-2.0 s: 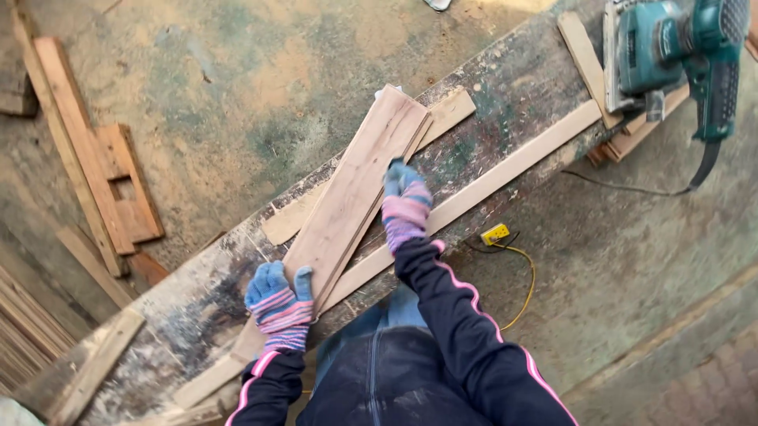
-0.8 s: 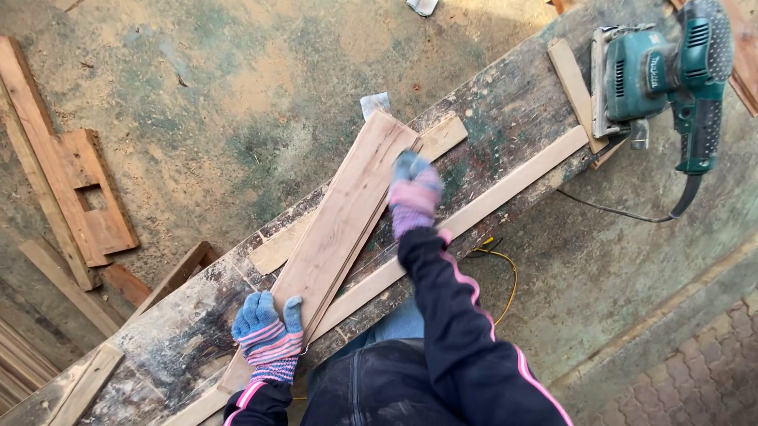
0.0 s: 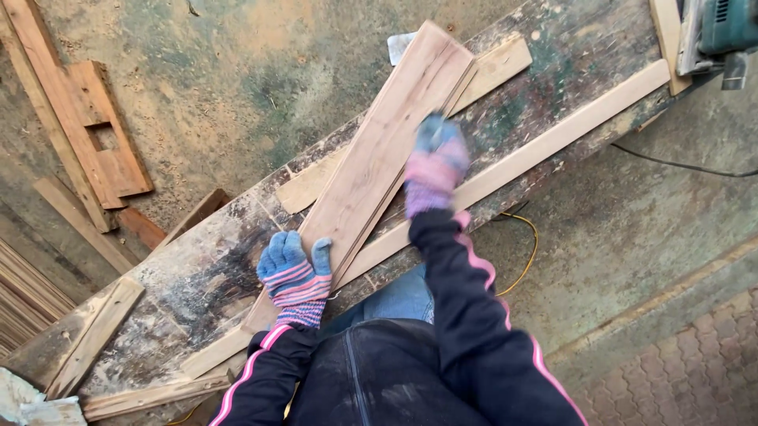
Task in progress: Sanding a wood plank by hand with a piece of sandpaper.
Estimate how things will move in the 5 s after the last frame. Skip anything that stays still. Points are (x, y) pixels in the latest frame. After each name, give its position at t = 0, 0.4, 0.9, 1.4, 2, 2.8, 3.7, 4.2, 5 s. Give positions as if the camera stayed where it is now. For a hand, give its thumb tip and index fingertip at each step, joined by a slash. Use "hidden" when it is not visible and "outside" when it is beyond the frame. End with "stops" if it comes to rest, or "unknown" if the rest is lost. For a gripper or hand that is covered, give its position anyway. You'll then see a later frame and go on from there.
pale wide wood plank with grooved edges: (365, 169) (363, 170) (360, 182) (357, 180) (363, 187) (355, 221) (348, 229) stops
small folded blue-grey sandpaper: (432, 121) (430, 118) (442, 96) (450, 91) outside (395, 201) (367, 252) (388, 212) (426, 118)
left hand: (326, 241)/(294, 232) (318, 241)/(291, 233) (315, 244)/(286, 233) (315, 242)/(289, 231) (337, 240)/(310, 233) (332, 258)/(305, 256) (322, 265)/(305, 262) stops
right hand: (428, 123)/(431, 124) (434, 125)/(430, 123) (433, 104)/(435, 98) (443, 93)/(443, 98) (482, 1)/outside (413, 212)/(385, 212) (388, 255)/(366, 255) (404, 212)/(388, 209) (434, 123)/(419, 126)

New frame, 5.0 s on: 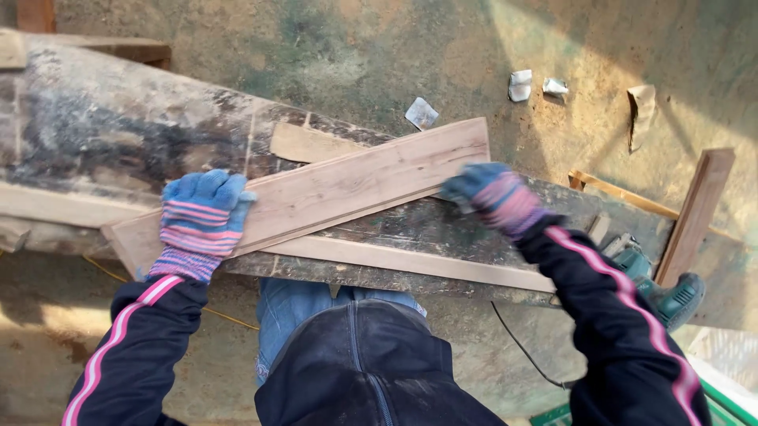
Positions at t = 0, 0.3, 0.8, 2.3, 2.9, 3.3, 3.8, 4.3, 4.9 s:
pale wide wood plank with grooved edges: (310, 195) (340, 183) (354, 189) (327, 232) (319, 241) (294, 232) (310, 231) (307, 235) (324, 232)
small folded blue-grey sandpaper: (451, 192) (342, 225) (265, 253) (377, 208) (220, 213) (181, 202) (243, 204) (255, 209) (130, 214)
left hand: (252, 202)/(242, 183) (263, 191)/(252, 176) (284, 178)/(250, 151) (290, 301)/(256, 258) (257, 290)/(259, 259) (251, 292)/(252, 264) (263, 303)/(251, 254) (268, 291)/(257, 250) (277, 267)/(275, 235)
right hand: (452, 201)/(441, 191) (348, 232)/(341, 221) (269, 274)/(265, 260) (386, 238)/(365, 206) (219, 237)/(195, 217) (185, 227)/(166, 205) (249, 221)/(231, 198) (280, 230)/(242, 208) (163, 241)/(142, 215)

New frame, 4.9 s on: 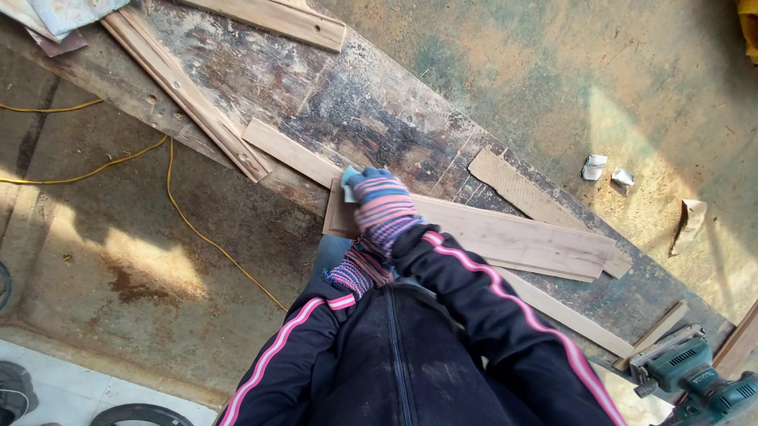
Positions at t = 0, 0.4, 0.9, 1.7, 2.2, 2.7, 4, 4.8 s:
pale wide wood plank with grooved edges: (471, 234) (473, 234) (476, 234) (476, 247) (477, 245) (468, 246) (465, 249) (468, 253)
small folded blue-grey sandpaper: (351, 181) (363, 183) (509, 218) (527, 236) (554, 247) (582, 266) (515, 241) (564, 277)
left hand: (417, 254)/(427, 228) (401, 232)/(416, 216) (427, 260)/(435, 229) (441, 228)/(444, 195) (448, 231)/(447, 195) (442, 225)/(442, 194) (441, 228)/(441, 201) (443, 228)/(440, 201)
right hand: (368, 208)/(357, 184) (379, 209)/(377, 193) (504, 233)/(502, 215) (516, 262)/(525, 236) (536, 268)/(548, 244) (559, 274)/(568, 258) (504, 267)/(512, 242) (548, 282)/(558, 265)

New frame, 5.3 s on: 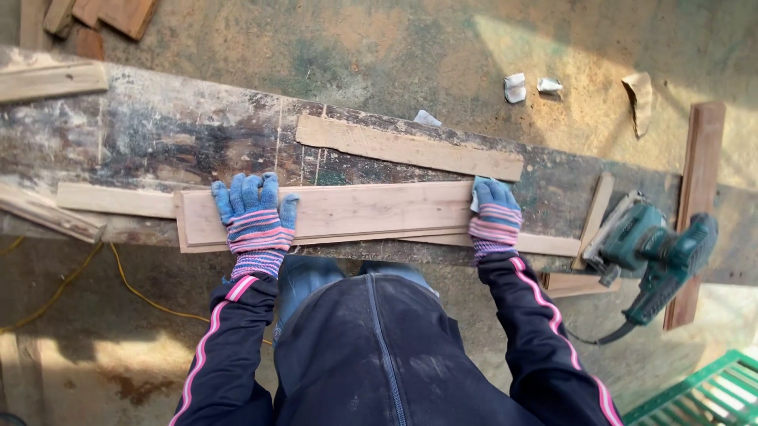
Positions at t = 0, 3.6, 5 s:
pale wide wood plank with grooved edges: (341, 213) outside outside
small folded blue-grey sandpaper: (477, 194) (329, 257) (327, 339)
left hand: (296, 203)/(272, 177) outside outside
right hand: (467, 202)/(463, 182) (353, 264)/(312, 260) (344, 358)/(317, 342)

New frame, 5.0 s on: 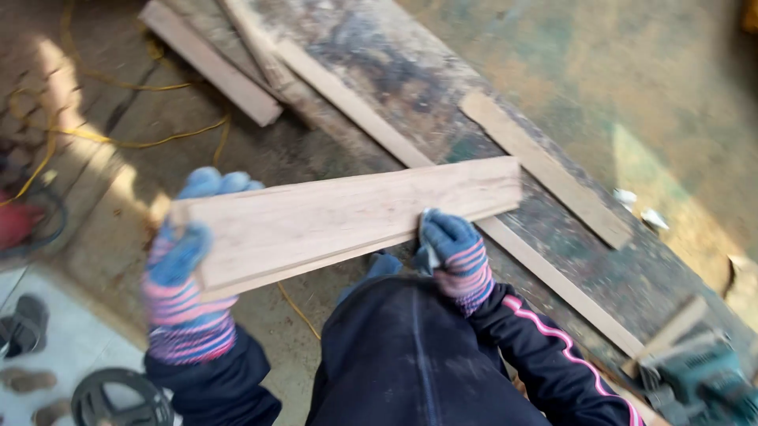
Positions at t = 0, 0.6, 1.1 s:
pale wide wood plank with grooved edges: (361, 218) (337, 227) (343, 219)
small folded blue-grey sandpaper: (426, 231) (323, 283) (433, 218)
left hand: (207, 240)/(207, 191) (192, 246)/(197, 194) (181, 245)/(193, 189)
right hand: (423, 257)/(423, 225) (325, 299)/(311, 275) (426, 252)/(414, 228)

